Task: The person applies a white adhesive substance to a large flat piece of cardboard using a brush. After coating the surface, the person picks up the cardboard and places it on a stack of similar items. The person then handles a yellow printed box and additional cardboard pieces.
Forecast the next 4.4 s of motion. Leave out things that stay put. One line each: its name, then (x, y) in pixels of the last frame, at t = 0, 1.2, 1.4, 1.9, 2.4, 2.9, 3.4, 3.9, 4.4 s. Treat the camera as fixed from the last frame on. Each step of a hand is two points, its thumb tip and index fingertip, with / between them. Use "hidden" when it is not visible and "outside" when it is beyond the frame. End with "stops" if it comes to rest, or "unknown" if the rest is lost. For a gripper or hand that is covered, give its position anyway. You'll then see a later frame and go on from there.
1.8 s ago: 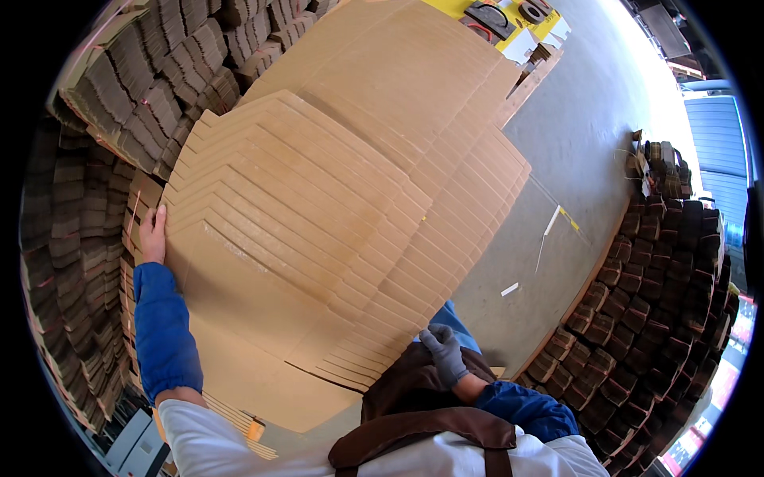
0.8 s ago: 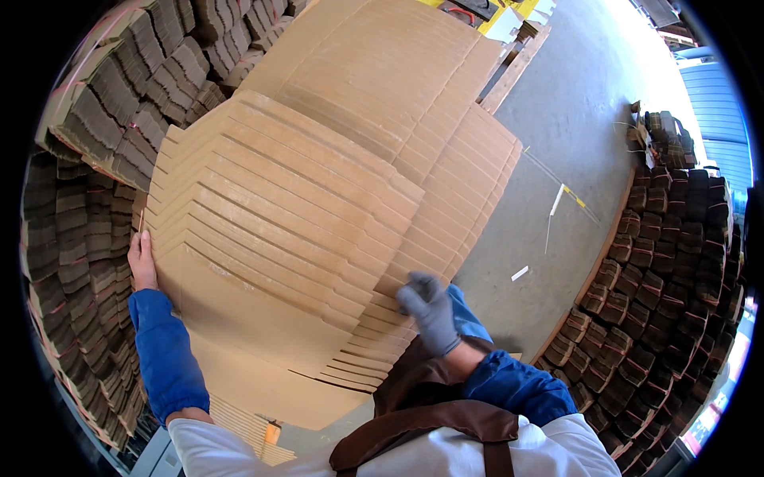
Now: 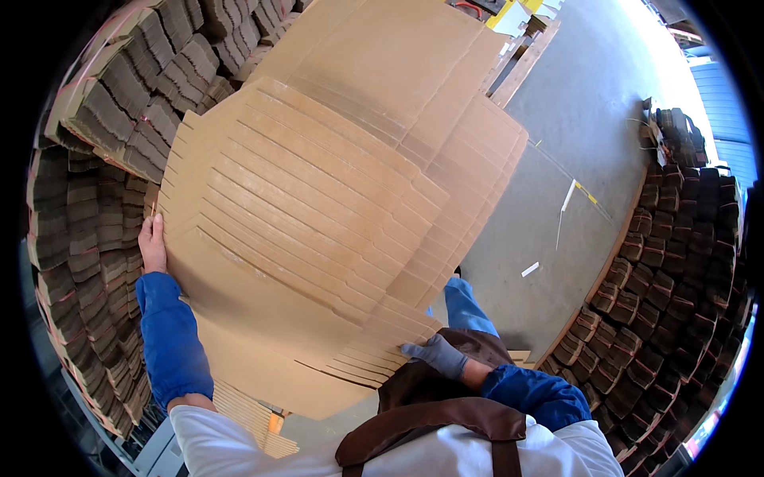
fanned stack of brown cardboard sheets: (298, 244) (634, 342) (642, 384) (591, 427) (515, 433) (471, 409) (458, 389) (464, 397) outside
left hand: (157, 215)/(162, 224) outside outside (689, 333)/(689, 320) (566, 432)/(572, 425) (491, 425)/(498, 421) (473, 412)/(480, 410) (474, 414)/(477, 415) outside
right hand: (404, 348)/(400, 340) (472, 360)/(451, 352) (494, 371)/(478, 354) (495, 421)/(495, 404) (471, 415)/(472, 404) (456, 375)/(454, 366) (450, 359)/(449, 351) (441, 363)/(441, 357) (396, 462)/(389, 454)

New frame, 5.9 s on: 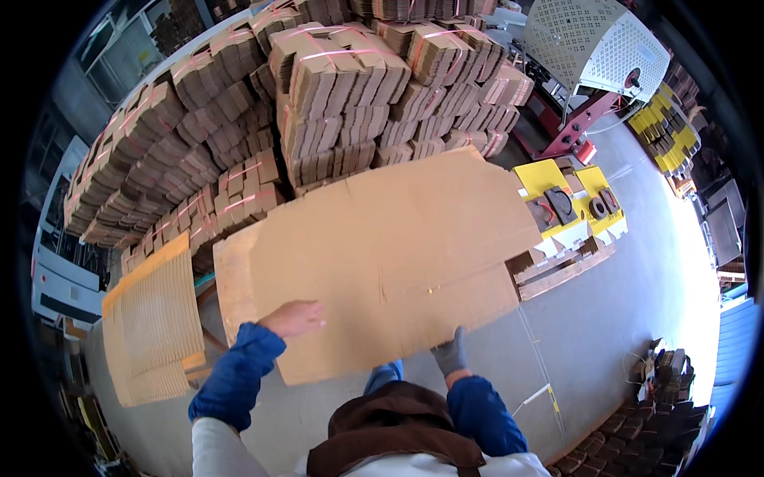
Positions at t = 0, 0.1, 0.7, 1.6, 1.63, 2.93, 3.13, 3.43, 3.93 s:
fanned stack of brown cardboard sheets: (382, 262) (386, 258) (399, 238) (404, 229) (403, 229) (402, 230) (407, 233) (404, 230) (416, 233)
left hand: (323, 329)/(322, 317) (330, 286)/(327, 277) (370, 191)/(360, 180) (377, 183)/(361, 183) (377, 183)/(362, 183) (379, 181)/(364, 182) (382, 181)/(368, 181) (377, 182)/(366, 177) (370, 184)/(356, 183)
right hand: (463, 327)/(445, 325) (459, 332)/(442, 330) (426, 352)/(436, 346) (428, 345)/(424, 350) (429, 343)/(424, 348) (427, 352)/(423, 352) (422, 364)/(424, 364) (422, 352)/(426, 349) (441, 353)/(449, 347)

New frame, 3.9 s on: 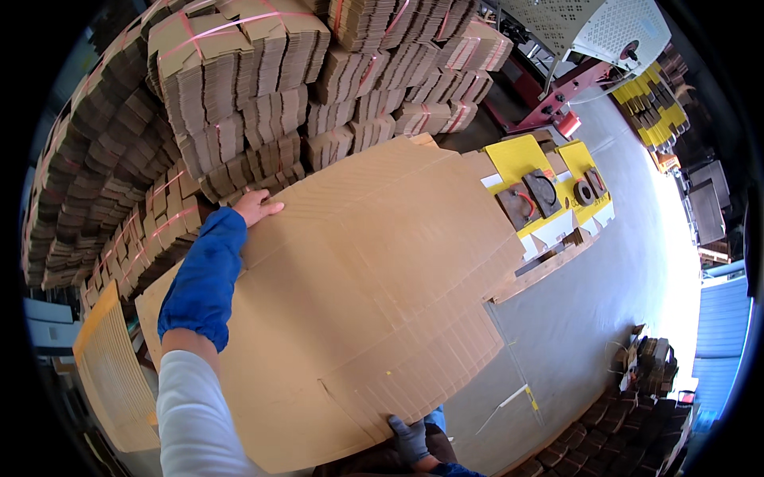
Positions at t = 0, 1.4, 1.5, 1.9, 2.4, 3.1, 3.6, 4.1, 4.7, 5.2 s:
fanned stack of brown cardboard sheets: (340, 292) (407, 280) (406, 275) (406, 270) (403, 290) (412, 286) (396, 269) stops
left hand: (282, 206)/(268, 203) (271, 284)/(263, 300) (272, 284)/(264, 302) (279, 281)/(269, 304) (260, 303)/(255, 312) outside outside outside outside (174, 471)/(178, 471)
right hand: (391, 418)/(402, 403) (506, 239)/(503, 230) (504, 228)/(500, 221) (500, 212)/(496, 205) (453, 290)/(441, 266) (436, 335)/(435, 309) (317, 416)/(313, 406) (219, 449)/(222, 447) (189, 436)/(194, 435) (175, 426)/(182, 426)

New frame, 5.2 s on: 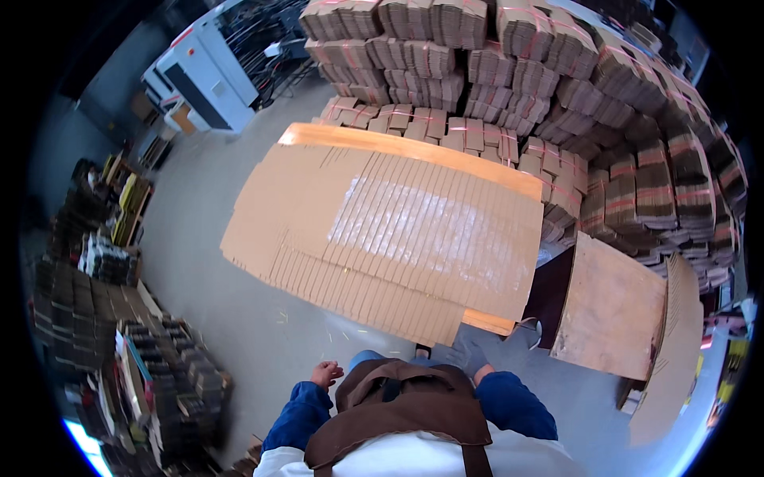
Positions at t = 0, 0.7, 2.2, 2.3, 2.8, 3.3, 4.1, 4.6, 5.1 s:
fanned cardboard stack with white glue patch: (388, 236) (388, 236) (388, 236) (388, 236) (388, 236) (404, 235) (399, 236) stops
left hand: (338, 360)/(339, 362) (358, 169)/(358, 164) (333, 191)/(326, 182) (336, 189)/(328, 180) (335, 190)/(329, 181) (339, 191)/(333, 180) (393, 159)/(387, 159) (400, 157)/(391, 161) (401, 159)/(392, 163)
right hand: (468, 336)/(455, 338) (414, 359)/(420, 342) (431, 343)/(423, 340) (432, 344)/(424, 340) (429, 345)/(420, 342) (403, 334)/(399, 326) (393, 346)/(382, 338) stops

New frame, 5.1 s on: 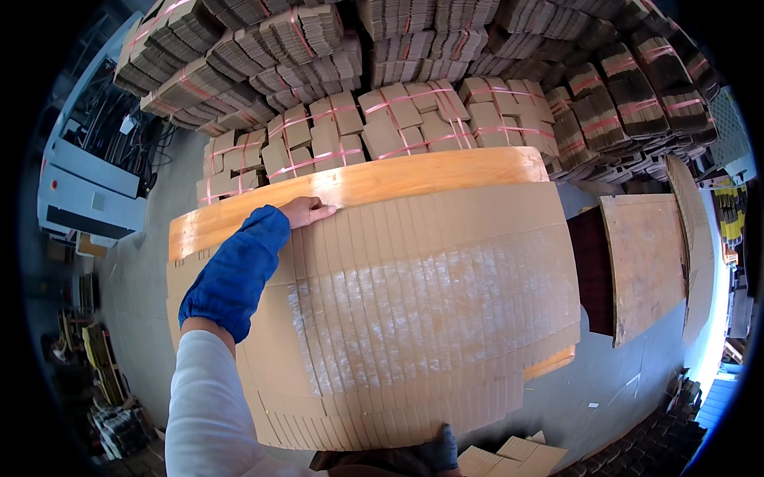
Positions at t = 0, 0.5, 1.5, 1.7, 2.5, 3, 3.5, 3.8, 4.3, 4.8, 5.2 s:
fanned cardboard stack with white glue patch: (388, 320) (386, 322) (387, 322) (387, 322) (418, 322) (415, 319) (402, 313) (397, 305) (378, 290) (362, 273) (344, 258)
left hand: (334, 209)/(321, 213) (333, 203)/(325, 210) (340, 203)/(330, 210) (340, 203)/(330, 209) (325, 197)/(319, 200) (325, 197)/(319, 200) (320, 196)/(313, 203) (311, 192)/(305, 198) (290, 189)/(284, 196) (263, 187)/(261, 198) (237, 198)/(236, 212)

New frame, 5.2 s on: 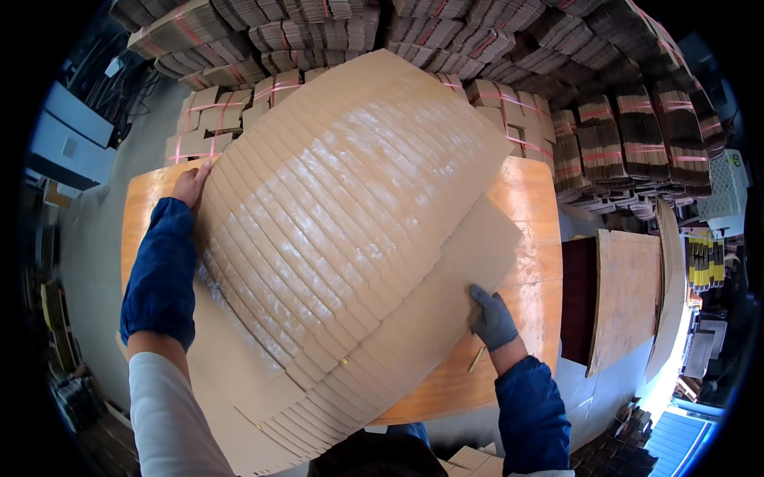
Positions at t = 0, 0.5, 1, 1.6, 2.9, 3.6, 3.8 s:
fanned cardboard stack with white glue patch: (322, 250) (303, 259) (310, 264) (299, 283) (279, 285) (273, 299) (267, 322)
single die-cut cardboard sheet: hidden hidden hidden hidden (267, 374) (253, 415) (240, 438)
left hand: (208, 161)/(204, 176) (170, 194)/(172, 212) (167, 202)/(170, 223) (166, 198)/(164, 209) (229, 436)/(229, 437) (221, 470)/(222, 466) outside
right hand: (472, 290)/(468, 280) (452, 201)/(447, 204) (424, 209)/(434, 181) (345, 352)/(335, 331) (333, 384)/(326, 369) (332, 395)/(332, 385) (336, 427)/(334, 419)

